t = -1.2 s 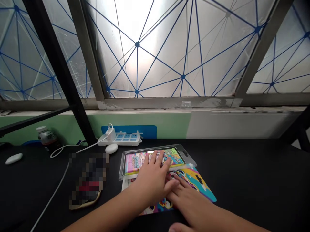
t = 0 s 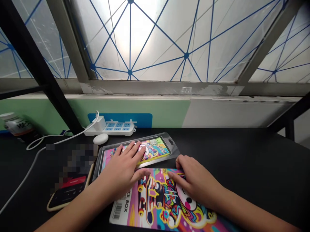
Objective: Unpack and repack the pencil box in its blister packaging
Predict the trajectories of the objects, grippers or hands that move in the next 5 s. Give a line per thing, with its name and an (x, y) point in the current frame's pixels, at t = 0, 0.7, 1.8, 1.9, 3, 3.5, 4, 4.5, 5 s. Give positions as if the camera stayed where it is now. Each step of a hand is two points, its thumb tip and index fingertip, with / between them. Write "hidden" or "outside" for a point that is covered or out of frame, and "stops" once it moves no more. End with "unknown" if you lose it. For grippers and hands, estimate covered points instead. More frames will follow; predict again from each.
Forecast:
colorful cartoon pencil box: (137, 155) (136, 160) (138, 163) (142, 166) (142, 167) (169, 178) (168, 179) (165, 173) (163, 169)
printed cardboard backing card: (170, 200) (208, 206) (220, 173) (227, 173) (221, 175) (221, 177) (211, 175) (176, 178) (170, 176)
clear plastic blister tray: (139, 157) (141, 163) (144, 165) (148, 169) (146, 169) (174, 182) (165, 186) (163, 177) (162, 170)
left hand: (148, 168)/(147, 148) (150, 170)/(149, 160) (151, 175)/(152, 161) (153, 179)/(155, 164) (163, 198)/(159, 165) (158, 182)/(161, 162) (148, 163)/(151, 149) (149, 162)/(148, 147) (150, 169)/(148, 149)
right hand: (170, 171)/(179, 173) (188, 163)/(199, 171) (190, 153)/(196, 160) (193, 153)/(200, 159) (187, 150)/(193, 157) (189, 153)/(194, 159) (185, 162)/(183, 149) (143, 162)/(142, 155) (173, 161)/(175, 156)

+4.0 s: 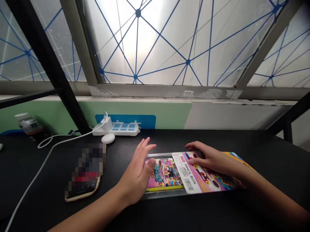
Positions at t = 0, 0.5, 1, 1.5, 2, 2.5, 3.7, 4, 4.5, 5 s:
colorful cartoon pencil box: (173, 173) (171, 168) (169, 164) (166, 160) (160, 160) (163, 161) hidden hidden (147, 163) (158, 160)
printed cardboard backing card: (212, 171) (180, 173) (175, 172) (166, 170) (163, 177) (160, 145) (164, 158) (165, 159) (188, 160) (199, 158)
clear plastic blister tray: (173, 175) (172, 168) (170, 163) (169, 158) (162, 160) (167, 161) hidden hidden (156, 172) (165, 161)
left hand: (155, 158)/(157, 147) (156, 158)/(154, 145) (156, 165)/(154, 147) (152, 164)/(154, 164) (157, 173)/(153, 153) (156, 173)/(163, 150) (154, 172)/(153, 161) (160, 178)/(156, 151) (160, 178)/(153, 149) (160, 177)/(152, 149)
right hand: (188, 160)/(185, 148) (149, 159)/(148, 153) (177, 158)/(178, 154) (175, 166)/(177, 167) (178, 176)/(164, 164) (173, 170)/(173, 144) (168, 172)/(161, 161) (165, 182)/(157, 158) (192, 176)/(183, 161) (180, 177)/(173, 156)

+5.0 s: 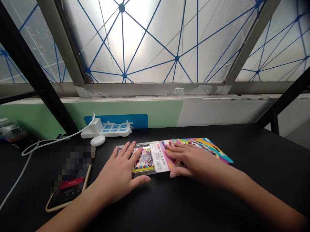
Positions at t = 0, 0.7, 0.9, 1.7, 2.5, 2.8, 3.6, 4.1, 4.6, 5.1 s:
colorful cartoon pencil box: (148, 160) (143, 154) (143, 153) (140, 145) (143, 147) (143, 147) (138, 142) (150, 194) (157, 192) (161, 191)
printed cardboard backing card: (189, 155) (192, 148) (200, 146) (155, 182) (145, 168) stops
clear plastic blister tray: (148, 161) (144, 156) (143, 154) (142, 146) (140, 148) stops
left hand: (149, 177)/(142, 149) (142, 168)/(134, 146) (140, 164)/(133, 146) (136, 153)/(132, 140) (137, 154)/(134, 141) (138, 154)/(136, 141) (126, 151)/(126, 142) (126, 211)/(128, 183) (122, 211)/(117, 175) (124, 218)/(112, 174)
right hand: (169, 176)/(163, 154) (176, 157)/(160, 144) (185, 152)/(166, 142) (115, 219)/(118, 191) (154, 148)/(154, 137) (156, 152)/(154, 138) (161, 145)/(158, 139) (188, 196)/(182, 196) (188, 210)/(181, 178) (189, 155)/(186, 165)

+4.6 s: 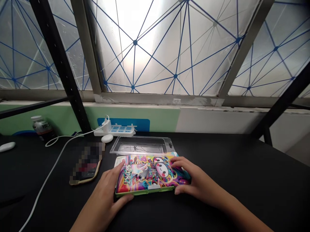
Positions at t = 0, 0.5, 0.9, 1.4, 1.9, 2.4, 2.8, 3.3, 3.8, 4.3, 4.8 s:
colorful cartoon pencil box: (152, 177) (155, 176) (148, 175) (150, 175) (152, 173) (151, 174) (151, 177) (147, 176) (146, 173) (146, 182) (148, 181)
left hand: (125, 190)/(124, 162) (126, 194)/(120, 159) (121, 178)/(119, 169) (127, 183)/(121, 186) (124, 180)/(121, 164) (122, 183)/(122, 164) (126, 190)/(118, 160) (124, 190)/(119, 160) (125, 188)/(124, 164) (116, 180)/(119, 166) (119, 182)/(117, 164)
right hand: (174, 190)/(172, 169) (179, 152)/(177, 161) (183, 174)/(172, 160) (176, 166)/(174, 157) (175, 163)/(172, 156) (175, 163)/(173, 155) (175, 165)/(171, 162) (146, 161)/(146, 166) (148, 157)/(145, 157) (160, 228)/(154, 201) (180, 203)/(171, 160)

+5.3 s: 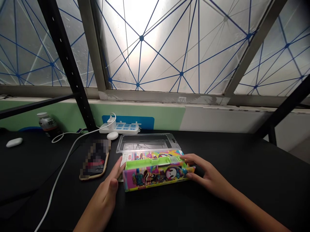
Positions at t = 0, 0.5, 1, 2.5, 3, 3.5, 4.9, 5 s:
colorful cartoon pencil box: (156, 173) (158, 154) (152, 137) (148, 141) (146, 140) (146, 141) (146, 151) (147, 151)
printed cardboard backing card: (153, 157) (153, 157) (153, 157) (161, 165) (166, 174) (187, 157) (201, 151) (199, 153)
clear plastic blister tray: (148, 142) (148, 142) (148, 142) (149, 139) (148, 139) (148, 140) (149, 149) (149, 149)
left hand: (118, 174)/(121, 158) (138, 158)/(128, 137) (140, 140)/(134, 131) (154, 151)/(151, 139) (152, 145)/(150, 138) (152, 141)/(148, 142) (150, 154)/(152, 146) (151, 154)/(152, 146)
right hand: (187, 175)/(181, 158) (180, 166)/(180, 141) (166, 145)/(167, 131) (155, 173)/(151, 163) (157, 162)/(161, 160) (175, 142)/(181, 148) (180, 139)/(185, 143) (178, 139)/(182, 144)

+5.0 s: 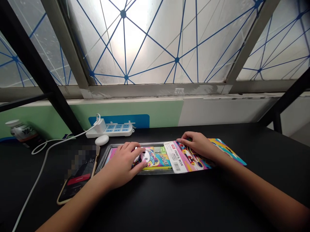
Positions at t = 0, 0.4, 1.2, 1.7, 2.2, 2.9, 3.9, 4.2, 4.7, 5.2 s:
colorful cartoon pencil box: (140, 158) (145, 163) (139, 167) (147, 155) (155, 142) (151, 154) (153, 154) (146, 152) (134, 149) (124, 146)
printed cardboard backing card: (203, 155) (197, 163) (189, 162) (165, 165) (156, 158) (154, 170) (153, 147) (152, 153) (152, 153) (166, 150)
clear plastic blister tray: (141, 159) (145, 164) (139, 171) (147, 156) (155, 142) (152, 155) (153, 154) (145, 151) (133, 147) (123, 143)
left hand: (145, 162)/(147, 151) (155, 167)/(156, 156) (131, 141)/(140, 142) (142, 150)/(142, 144) (142, 151)/(141, 144) (147, 162)/(143, 146) (142, 158)/(140, 149) (146, 167)/(145, 155) (150, 169)/(144, 143) (150, 166)/(143, 142)
right hand: (178, 139)/(183, 144) (169, 144)/(174, 150) (162, 158)/(163, 148) (147, 157)/(150, 147) (167, 152)/(174, 146) (159, 171)/(158, 166) (166, 157)/(165, 150) (163, 163)/(157, 153) (160, 176)/(152, 153) (167, 167)/(166, 151)

